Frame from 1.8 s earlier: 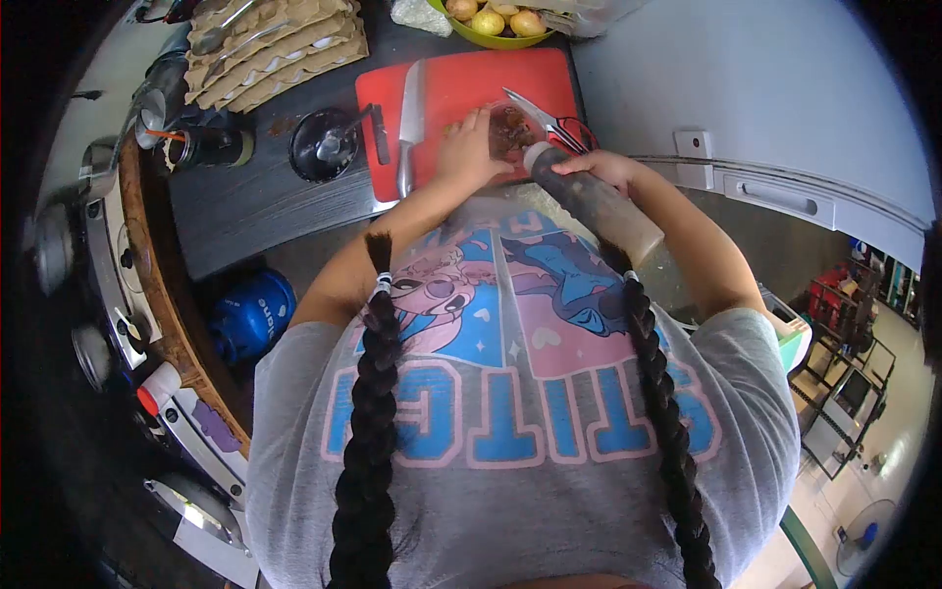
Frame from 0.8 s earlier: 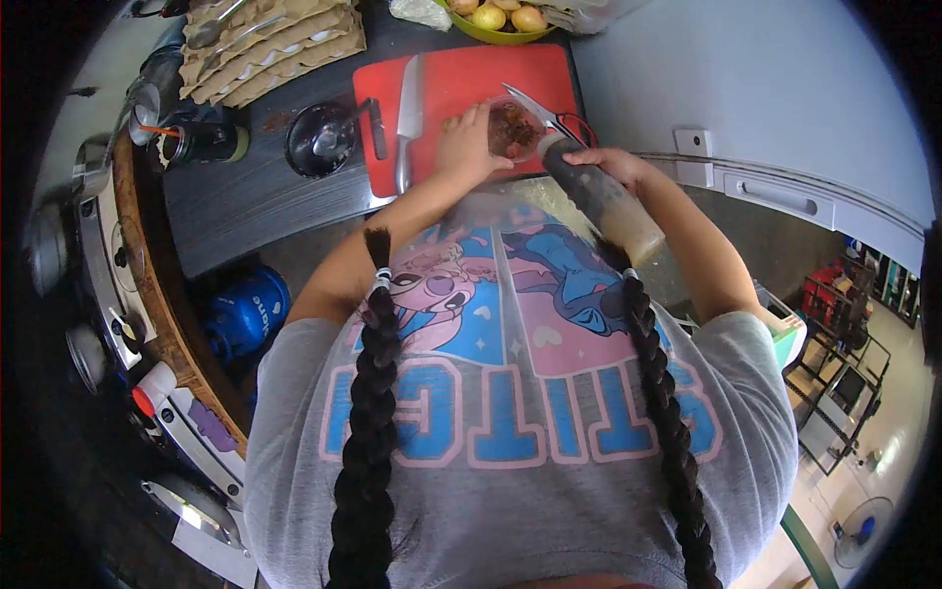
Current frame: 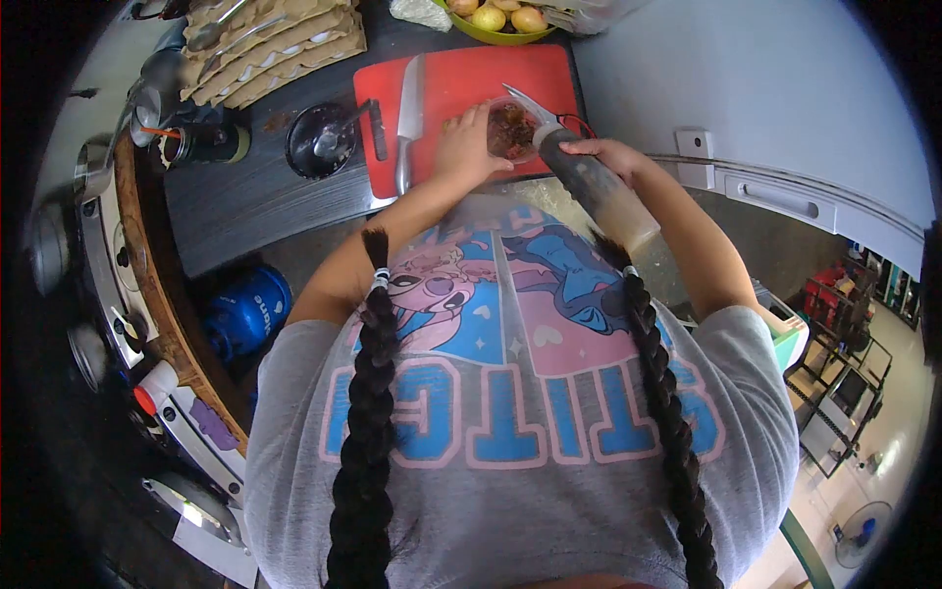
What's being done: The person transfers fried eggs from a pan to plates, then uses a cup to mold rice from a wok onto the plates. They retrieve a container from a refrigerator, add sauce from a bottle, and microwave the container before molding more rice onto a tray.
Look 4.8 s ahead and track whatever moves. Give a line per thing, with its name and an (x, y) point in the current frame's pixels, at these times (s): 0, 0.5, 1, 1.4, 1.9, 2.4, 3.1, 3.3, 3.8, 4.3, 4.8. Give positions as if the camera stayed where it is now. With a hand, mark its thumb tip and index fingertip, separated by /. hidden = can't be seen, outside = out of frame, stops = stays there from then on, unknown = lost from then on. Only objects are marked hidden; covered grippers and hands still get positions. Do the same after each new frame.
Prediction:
round clear plastic container of meat: (512, 131) (511, 130) (509, 130) (521, 136) (513, 140) (492, 141) (464, 142) (466, 141) (464, 127) (467, 125) (472, 138)
squeeze bottle of dark sauce: (596, 186) (588, 195) (595, 203) (595, 193) (604, 198) (572, 199) (547, 212) (552, 217) (511, 177) (551, 161) (561, 205)
left hand: (508, 160)/(484, 98) (510, 160)/(486, 96) (487, 130)/(479, 126) (500, 145)/(489, 141) (493, 148)/(483, 148) (470, 152)/(464, 147) (447, 149)/(437, 147) (445, 150)/(436, 146) (440, 137)/(429, 135) (443, 134)/(433, 133) (448, 146)/(438, 143)
right hand: (564, 143)/(558, 161) (550, 156)/(545, 172) (562, 160)/(555, 184) (571, 148)/(561, 166) (571, 147)/(560, 173) (553, 144)/(524, 170) (522, 159)/(506, 186) (523, 164)/(509, 190) (502, 206)/(501, 159) (544, 165)/(558, 122) (512, 190)/(524, 181)

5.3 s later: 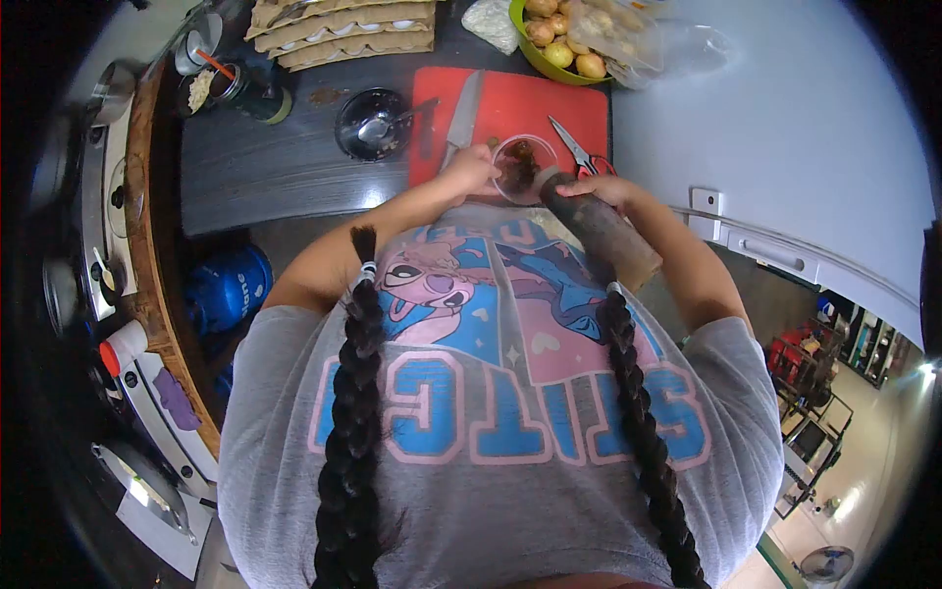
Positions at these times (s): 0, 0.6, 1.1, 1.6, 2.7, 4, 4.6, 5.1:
round clear plastic container of meat: (524, 168) (524, 170) (522, 166) (523, 164) (386, 58) (719, 393) (790, 345) (797, 360)
squeeze bottle of dark sauce: (598, 227) (589, 218) (574, 219) (574, 219) (501, 5) hidden hidden hidden
left hand: (500, 168)/(494, 162) (499, 170)/(491, 164) (498, 168)/(494, 162) (498, 165)/(495, 160) (349, 71)/(339, 68) (721, 375)/(725, 371) (790, 336)/(792, 332) (799, 352)/(801, 350)
right hand: (558, 188)/(558, 203) (561, 177)/(553, 197) (553, 180)/(543, 196) (554, 180)/(544, 196) (480, 9)/outside (738, 396)/(737, 390) (679, 391)/(670, 392) (767, 401)/(766, 399)

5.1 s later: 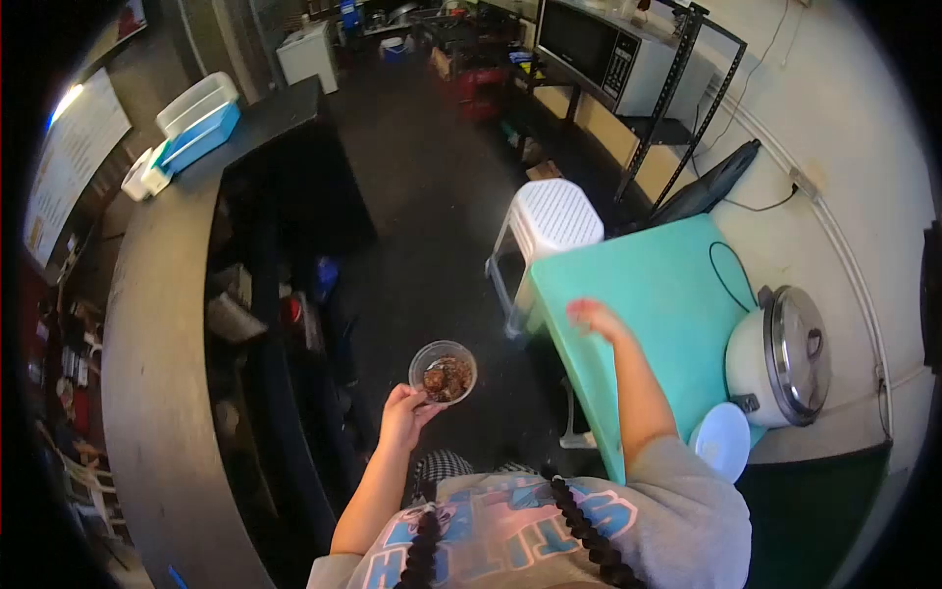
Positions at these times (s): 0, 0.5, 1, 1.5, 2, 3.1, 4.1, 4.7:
round clear plastic container of meat: (443, 373) (407, 195) (478, 111) (551, 67) (538, 61) (506, 57) stops
microwave door: (575, 41) (575, 41) (572, 39) (532, 52) (501, 23) stops
rectangular clear tub with greens in broth: hidden hidden hidden (586, 41) (586, 41) (562, 92) (630, 274) (630, 274)
left hand: (422, 387)/(413, 388) (388, 203)/(382, 202) (460, 114)/(456, 111) (531, 64)/(528, 64) (523, 61)/(521, 59) (491, 55)/(490, 54) stops
right hand: (578, 311)/(572, 305) (597, 98)/(622, 102) (607, 83)/(627, 79) (561, 106)/(563, 102) (578, 48)/(578, 46) (557, 86)/(558, 83) (581, 112)/(585, 102) (595, 48)/(615, 48)

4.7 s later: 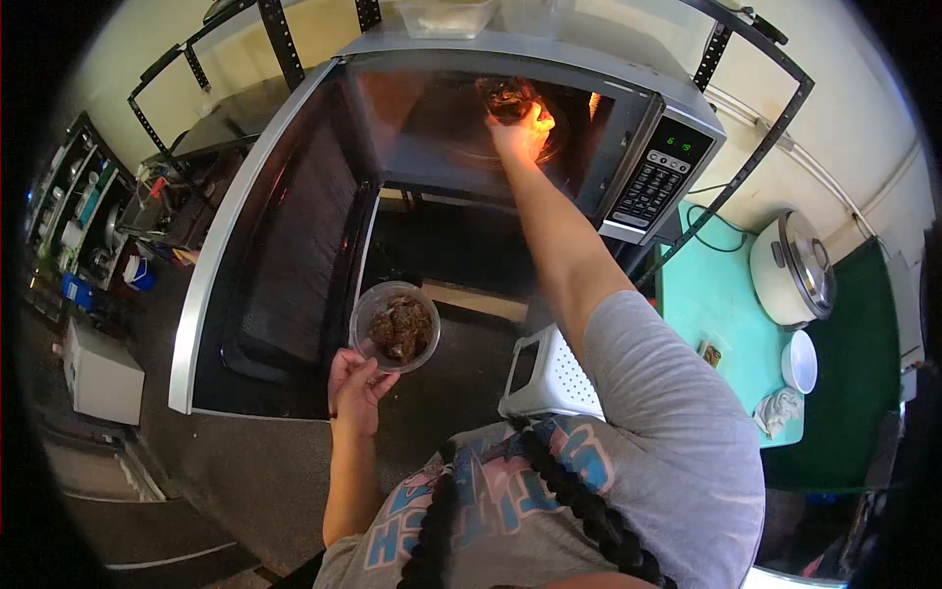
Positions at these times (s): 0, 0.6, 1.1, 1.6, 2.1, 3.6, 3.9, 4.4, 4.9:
round clear plastic container of meat: (396, 327) (401, 286) (426, 247) (479, 162) (502, 116) hidden hidden hidden hidden
microwave door: (280, 258) (280, 258) (280, 258) (280, 258) (280, 258) (507, 130) (497, 131) stops
rectangular clear tub heaped with greens: (508, 100) (487, 178) (505, 211) (670, 296) (759, 410) (730, 394) stops
left hand: (369, 357)/(362, 355) (377, 320)/(370, 323) (404, 278)/(398, 281) (467, 184)/(456, 185) (500, 112)/(488, 112) (594, 132)/(621, 99) (587, 187)/(606, 163) (517, 340)/(526, 340) (501, 347)/(510, 346)
right hand: (489, 117)/(533, 97) (512, 184)/(546, 187) (554, 213)/(583, 225) (717, 325)/(737, 341) (776, 427)/(776, 444) (693, 240)/(734, 219) (669, 159)/(713, 157) (654, 182)/(685, 183) (655, 196)/(687, 192)

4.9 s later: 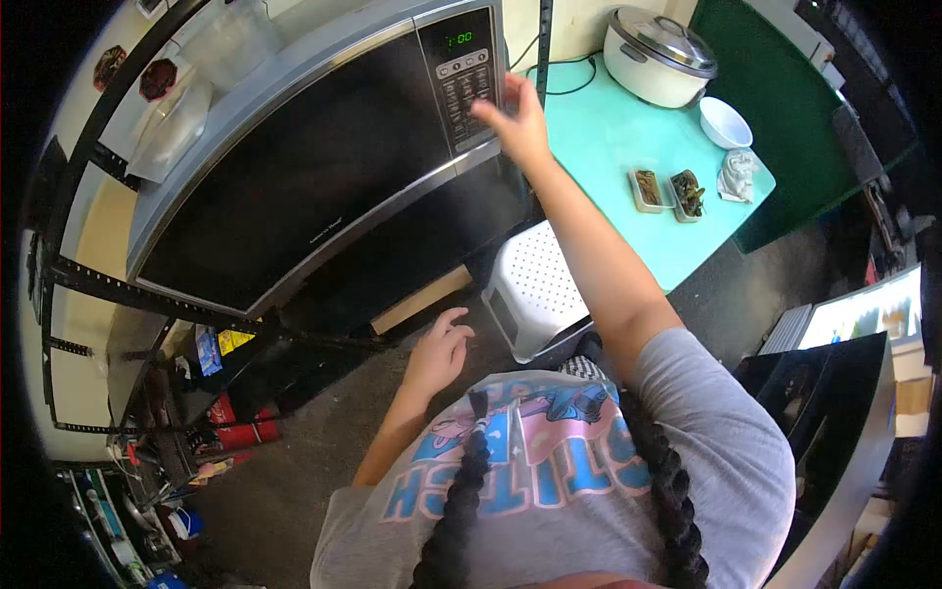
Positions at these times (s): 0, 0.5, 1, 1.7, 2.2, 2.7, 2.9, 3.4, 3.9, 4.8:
left hand: (462, 341)/(468, 334) (541, 323)/(548, 320) (710, 341)/(707, 337) (787, 272)/(786, 270) (820, 281)/(817, 282) (828, 265)/(826, 267) (829, 255)/(827, 254) (828, 265)/(826, 266) (829, 246)/(827, 246) (809, 214)/(806, 213)
right hand: (475, 103)/(503, 73) (506, 142)/(531, 117) (726, 403)/(728, 400) (831, 447)/(833, 454) (827, 451)/(825, 459) (827, 449)/(824, 456) (829, 448)/(827, 457) (829, 449)/(826, 456) (837, 426)/(834, 434) (855, 314)/(854, 320)

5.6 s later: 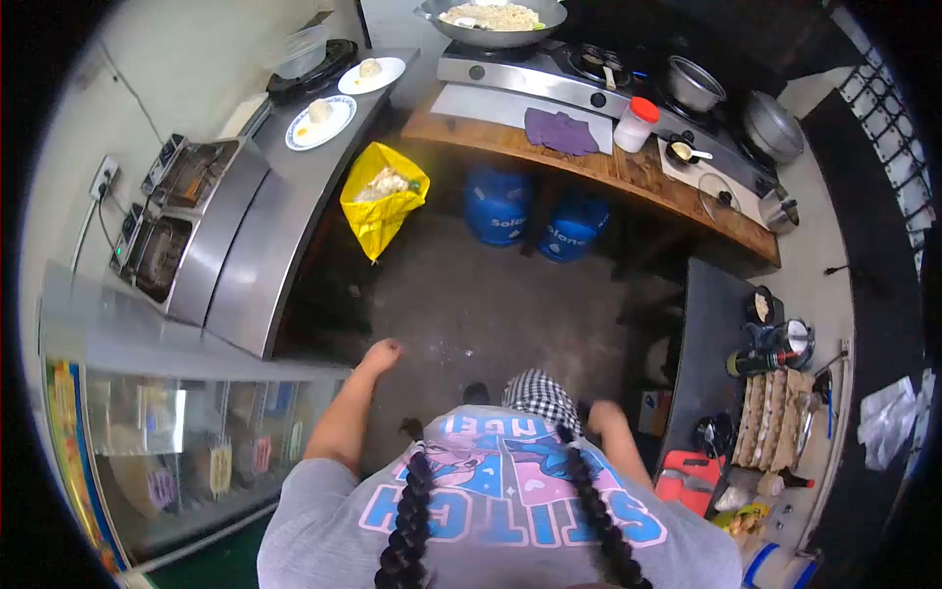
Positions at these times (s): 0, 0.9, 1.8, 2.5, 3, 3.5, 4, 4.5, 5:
white cup: (465, 21) (465, 21) (465, 15) (473, 4) outside (471, 1) (464, 6) outside (499, 3)
white rice paddle with green handle: hidden (521, 30) (515, 26) (476, 7) outside (490, 13) (495, 2) outside outside
left hand: (404, 343)/(400, 343) (452, 109)/(442, 114) (464, 11)/(462, 11) (453, 7)/(451, 10) outside (456, 9)/(453, 11) outside outside outside
right hand: (597, 412)/(597, 403) (514, 91)/(515, 92) (528, 17)/(533, 18) (475, 9)/(476, 12) outside (495, 14)/(495, 16) (470, 1)/(472, 3) outside outside

